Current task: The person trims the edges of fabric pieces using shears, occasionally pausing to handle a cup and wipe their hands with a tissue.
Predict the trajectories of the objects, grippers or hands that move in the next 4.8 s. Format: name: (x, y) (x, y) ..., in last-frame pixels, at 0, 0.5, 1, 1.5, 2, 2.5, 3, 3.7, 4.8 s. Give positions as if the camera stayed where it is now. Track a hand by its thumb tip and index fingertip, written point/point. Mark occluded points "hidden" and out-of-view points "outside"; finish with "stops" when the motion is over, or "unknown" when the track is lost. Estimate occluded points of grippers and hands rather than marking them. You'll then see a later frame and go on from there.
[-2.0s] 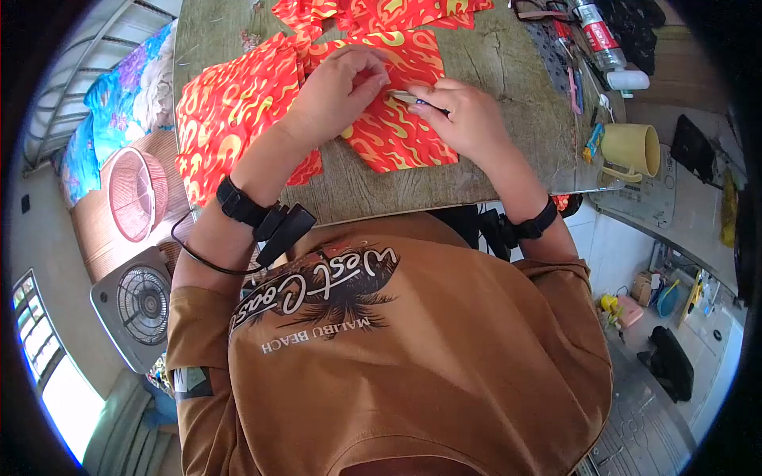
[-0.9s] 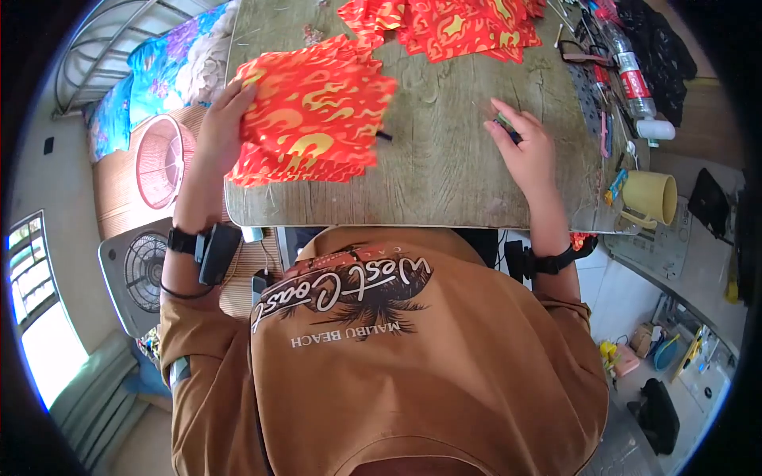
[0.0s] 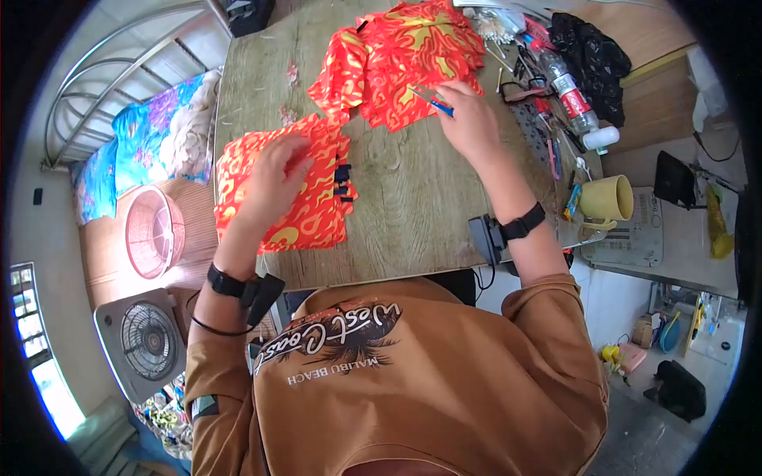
blue-handled thread snips: (436, 104) (419, 77) (473, 73) (477, 195) (466, 166) (478, 160) (470, 157) (444, 163) (498, 240)
red flame-print fabric piece: hidden hidden (442, 71) (418, 221) (395, 201) (386, 202) (405, 198) (399, 221) (407, 243)
left hand: (305, 162)/(303, 142) (312, 167)/(307, 140) (312, 167)/(305, 140) (405, 211)/(414, 175) (406, 158)/(415, 151) (399, 169)/(408, 159) (396, 180)/(412, 173) (411, 203)/(430, 193) (379, 228)/(386, 225)
right hand: (437, 108)/(440, 86) (425, 84)/(422, 59) (468, 72)/(458, 49) (458, 194)/(439, 188) (439, 168)/(446, 131) (458, 164)/(456, 136) (447, 164)/(438, 144) (430, 178)/(416, 165) (462, 239)/(473, 229)

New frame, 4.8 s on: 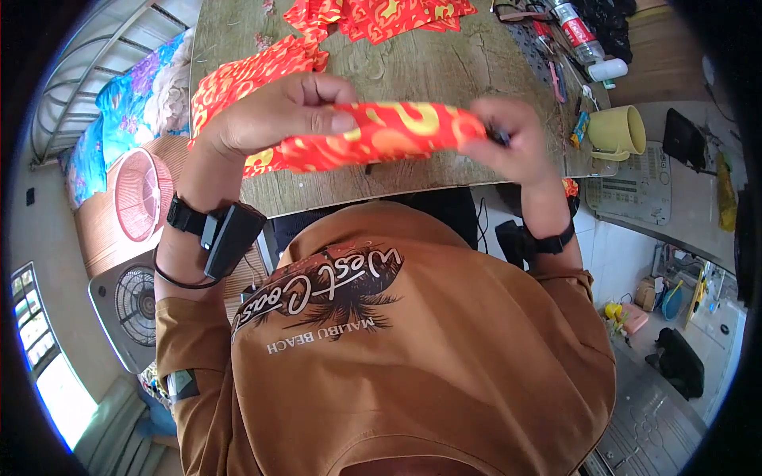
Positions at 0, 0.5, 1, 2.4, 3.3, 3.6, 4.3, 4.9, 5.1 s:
blue-handled thread snips: (498, 136) (464, 68) (453, 91) (419, 96) (456, 78) (461, 80) (429, 50) outside outside
red flame-print fabric piece: (383, 133) (394, 116) (399, 107) (391, 105) (349, 67) (253, 110) (243, 94) stops
left hand: (347, 112)/(358, 115) (363, 76)/(357, 77) (383, 97)/(390, 86) (377, 67)/(375, 60) (325, 41)/(335, 12) (205, 119)/(200, 97) (218, 132)/(203, 93) (291, 99)/(280, 64) (291, 101)/(279, 65)
right hand: (453, 133)/(466, 123) (443, 74)/(450, 65) (441, 95)/(438, 74) (418, 106)/(410, 86) (451, 88)/(450, 64) (447, 87)/(447, 63) (415, 54)/(423, 34) outside outside

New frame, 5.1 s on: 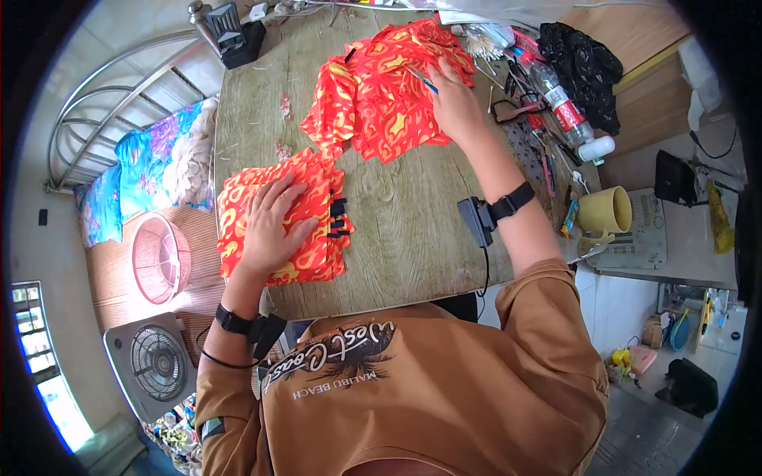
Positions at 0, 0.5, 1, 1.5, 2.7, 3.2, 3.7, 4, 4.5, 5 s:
blue-handled thread snips: (424, 81) (423, 65) (421, 61) (452, 102) (419, 190) (465, 203) (451, 196) (462, 179) (462, 179) (452, 213)
red flame-print fabric piece: hidden hidden (420, 49) (420, 78) (370, 192) (388, 214) (397, 222) (404, 202) (397, 223) (402, 222)
left hand: (313, 222)/(301, 186) (311, 222)/(299, 186) (310, 221)/(299, 186) (314, 221)/(300, 186) (354, 171)/(361, 160) (361, 197)/(369, 195) (365, 206)/(369, 205) (367, 179)/(371, 180) (359, 200)/(358, 190) (396, 210)/(398, 197)
right hand: (434, 91)/(432, 69) (433, 74)/(432, 49) (434, 74)/(434, 49) (451, 105)/(438, 76) (402, 202)/(404, 155) (447, 205)/(444, 182) (439, 208)/(434, 198) (450, 191)/(443, 180) (451, 191)/(447, 177) (444, 219)/(441, 196)

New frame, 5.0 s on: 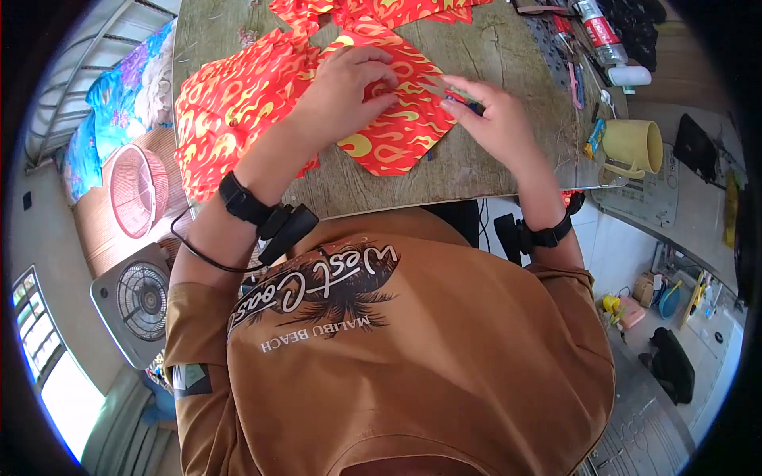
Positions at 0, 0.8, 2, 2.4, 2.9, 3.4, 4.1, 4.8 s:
blue-handled thread snips: (458, 99) (411, 97) (453, 84) (442, 86) (432, 32) outside outside (475, 76)
red flame-print fabric piece: (393, 105) (383, 112) (291, 86) (246, 125) (236, 112) stops
red flame-print fabric piece: hidden hidden hidden hidden hidden hidden outside (426, 43)
left hand: (385, 90)/(387, 74) (380, 74)/(375, 67) (245, 61)/(254, 42) (193, 131)/(184, 107) (226, 91)/(211, 67) unknown
right hand: (448, 104)/(445, 77) (406, 107)/(402, 84) (444, 94)/(443, 61) (429, 94)/(425, 62) (416, 37)/(425, 11) outside outside (474, 88)/(469, 71)

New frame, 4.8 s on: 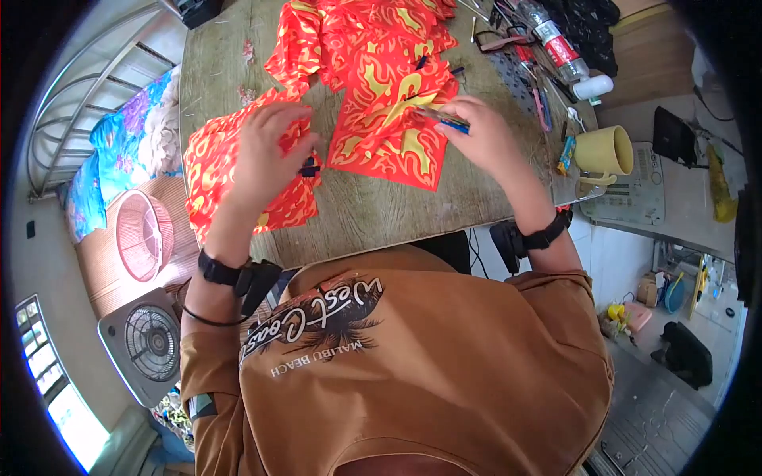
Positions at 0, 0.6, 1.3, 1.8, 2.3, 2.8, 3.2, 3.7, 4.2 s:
blue-handled thread snips: (444, 119) (450, 107) (484, 109) (464, 105) (447, 135) (409, 148) (403, 150) (436, 133) (444, 131)
red flame-print fabric piece: (399, 95) (388, 103) (376, 116) (381, 150) (382, 158) (380, 160) (379, 162) (374, 158) (376, 156)
red fabric square with yellow starburst and black loop: (383, 143) (403, 89) stops
left hand: (312, 138)/(307, 111) (367, 96)/(358, 89) (324, 68)/(330, 67) (334, 97)/(329, 96) (382, 145)/(379, 132) (374, 132)/(369, 127) (373, 133)/(371, 127) (321, 109)/(313, 98) (349, 137)/(336, 126)
right hand: (444, 130)/(439, 115) (427, 119)/(439, 94) (463, 106)/(468, 92) (448, 109)/(447, 91) (437, 144)/(438, 122) (406, 161)/(399, 135) (399, 162)/(396, 141) (430, 144)/(427, 119) (434, 143)/(430, 116)

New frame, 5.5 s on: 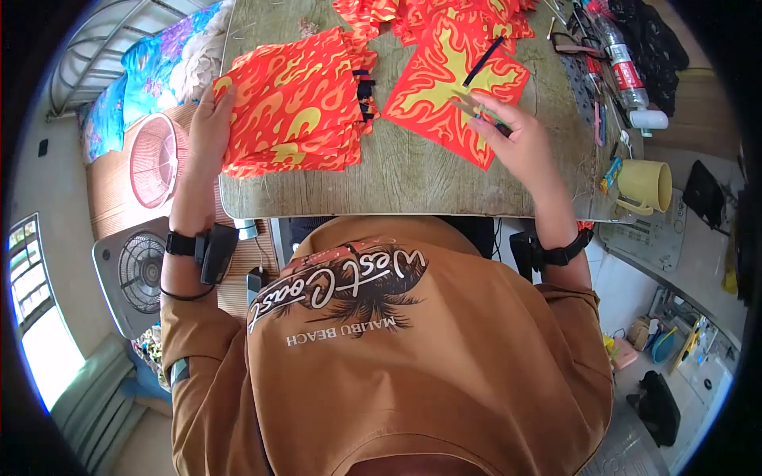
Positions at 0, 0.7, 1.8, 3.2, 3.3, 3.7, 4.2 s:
blue-handled thread snips: (485, 114) (472, 137) (492, 123) hidden hidden hidden hidden
yellow mug: (644, 186) (644, 186) (649, 184) (568, 149) (564, 151) (579, 198) (604, 282)
left hand: (229, 87)/(236, 83) (396, 111)/(406, 87) unknown
right hand: (471, 126)/(475, 96) (473, 147)/(476, 128) (640, 202)/(640, 201) (594, 226)/(581, 178) (590, 232)/(579, 180) (626, 275)/(631, 214) (655, 313)/(664, 256)

